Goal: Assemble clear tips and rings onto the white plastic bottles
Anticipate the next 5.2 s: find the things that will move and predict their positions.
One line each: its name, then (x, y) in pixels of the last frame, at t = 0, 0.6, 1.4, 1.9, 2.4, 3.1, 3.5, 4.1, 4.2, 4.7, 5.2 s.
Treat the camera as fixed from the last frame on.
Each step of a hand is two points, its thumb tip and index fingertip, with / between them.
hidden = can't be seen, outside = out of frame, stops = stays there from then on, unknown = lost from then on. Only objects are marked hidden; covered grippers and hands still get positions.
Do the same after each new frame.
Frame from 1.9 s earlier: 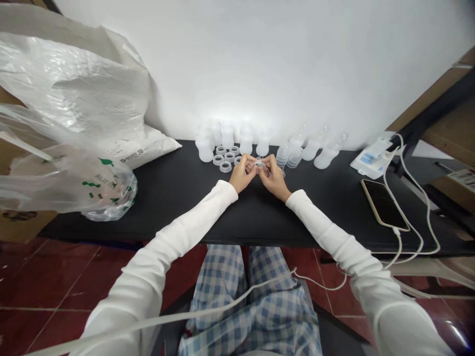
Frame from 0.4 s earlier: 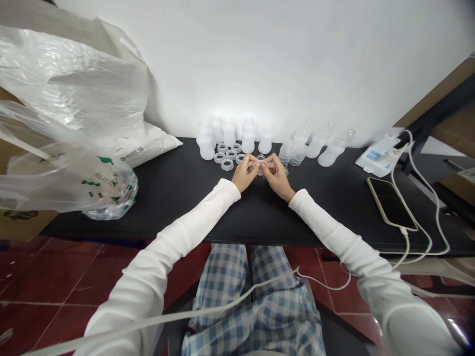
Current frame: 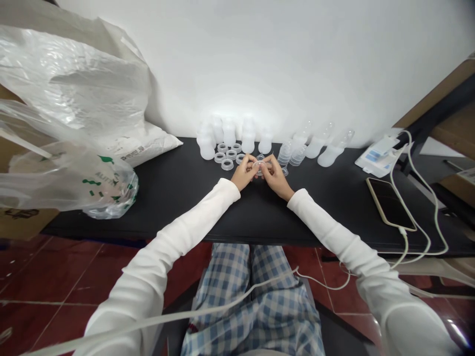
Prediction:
white plastic bottle: (207, 146) (207, 146) (207, 146) (207, 146) (208, 146) (243, 163) (240, 168) (239, 170) (240, 170) (241, 170) (244, 173)
plastic ring with clear tip: (259, 165) (260, 165) (262, 164) (260, 167) (271, 162) (266, 160) (261, 165) (259, 169) (260, 170) stops
left hand: (263, 163)/(255, 165) (265, 165)/(257, 164) (264, 166)/(259, 162) (263, 166)/(255, 162) (221, 147)/(201, 138) (240, 170)/(244, 155) (243, 175)/(244, 162) (240, 168)/(242, 165) (241, 171)/(243, 164) (242, 174)/(245, 162) (245, 161)/(245, 169)
right hand: (259, 163)/(262, 166) (261, 164)/(265, 166) (261, 167)/(265, 163) (265, 162)/(263, 157) (267, 159)/(269, 158) (269, 161)/(268, 155) (265, 166)/(265, 166) (261, 169)/(261, 165) (262, 168)/(263, 168) (258, 178)/(257, 163) (264, 172)/(256, 168)

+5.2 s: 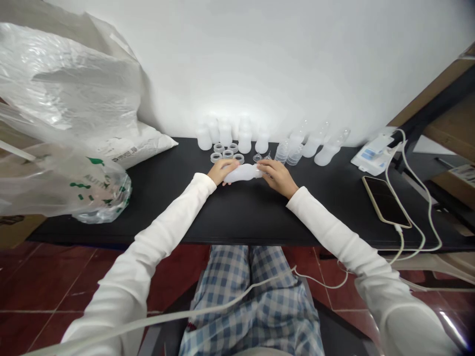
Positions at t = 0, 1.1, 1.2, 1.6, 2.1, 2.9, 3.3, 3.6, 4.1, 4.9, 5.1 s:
left hand: (242, 161)/(242, 169) (246, 179)/(247, 161) (246, 178)/(246, 161) (246, 160)/(247, 177) (248, 171)/(246, 166) (250, 177)/(248, 166) (251, 180)/(250, 163) (251, 179)/(252, 165) (248, 178)/(248, 160) stops
right hand: (261, 172)/(253, 168) (257, 173)/(259, 167) (256, 176)/(256, 165) (263, 171)/(253, 169) (256, 176)/(259, 169) (257, 180)/(258, 164) (257, 174)/(260, 165) (259, 167)/(265, 172) (268, 161)/(272, 174) (292, 152)/(294, 144) (294, 150)/(299, 141)

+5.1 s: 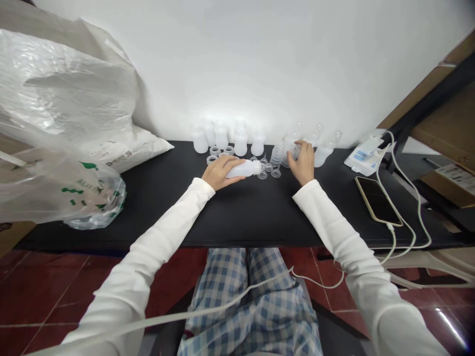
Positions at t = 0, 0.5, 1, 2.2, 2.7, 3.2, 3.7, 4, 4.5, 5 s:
white plastic bottle: (240, 169) (238, 166) (237, 175) (247, 175) (247, 173) (274, 166) (306, 157) stops
plastic ring with clear tip: (258, 167) (256, 164) (255, 171) (264, 173) (264, 170) (290, 155) (315, 142) stops
clear bottle cap: (295, 151) (272, 161) (266, 169) (271, 171) (273, 169) (300, 150) (319, 134) stops
white plastic ring: hidden hidden hidden hidden hidden hidden (223, 168) (222, 167) (232, 165) (243, 165)
clear silicone tip: (276, 172) (276, 172) (276, 172) (276, 172) (276, 172) (276, 172) (276, 172) (276, 172) (277, 173) (257, 171)
left hand: (243, 177)/(243, 160) (242, 175)/(240, 157) (244, 168)/(243, 172) (251, 182)/(252, 165) (249, 180)/(249, 164) (250, 179)/(253, 166) (227, 170)/(217, 160) (225, 170)/(221, 160) (230, 156)/(235, 164) (238, 158)/(243, 162)
right hand: (289, 152)/(293, 143) (266, 163)/(268, 154) (257, 177)/(262, 166) (268, 158)/(273, 169) (265, 163)/(266, 166) (281, 156)/(291, 145) (308, 147)/(322, 141) (315, 144)/(332, 136) (273, 176)/(271, 173) (259, 174)/(254, 171)

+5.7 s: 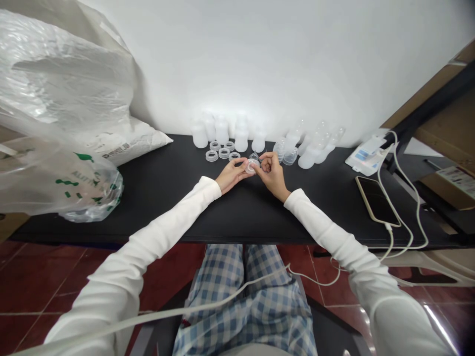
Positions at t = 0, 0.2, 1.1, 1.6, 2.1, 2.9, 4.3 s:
right hand: (251, 164)/(259, 160) (251, 163)/(258, 158) (248, 169)/(251, 164) (248, 165)/(252, 164) (251, 163)/(249, 161) (250, 164)/(252, 165) (248, 167)/(252, 169)

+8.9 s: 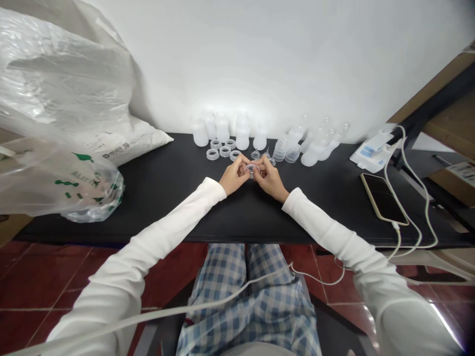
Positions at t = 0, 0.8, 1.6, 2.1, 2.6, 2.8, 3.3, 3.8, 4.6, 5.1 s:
white plastic ring: (251, 168) (246, 168) (264, 161) (258, 159) (256, 159) (257, 158) (255, 161) (258, 165) (255, 165) (255, 162)
clear silicone tip: (251, 169) (249, 167) (270, 161) (264, 161) stops
white plastic bottle: (200, 133) (200, 133) (200, 133) (198, 132) (196, 131) (220, 140) (237, 159) (240, 167) stops
left hand: (252, 173)/(249, 167) (251, 167)/(243, 162) (204, 144)/(187, 132) (204, 141)/(192, 134) (206, 139)/(195, 131) (220, 149)/(217, 133) (234, 166)/(240, 151) (240, 177)/(244, 162) (239, 174)/(241, 158) (240, 172)/(240, 156)
right hand: (250, 168)/(255, 168) (254, 167)/(256, 154) (270, 156)/(271, 161) (259, 165)/(263, 157) (259, 167)/(260, 159) (259, 165)/(261, 157) (260, 166)/(256, 164) (265, 164)/(259, 170) (259, 168)/(258, 163) (255, 172)/(253, 156)

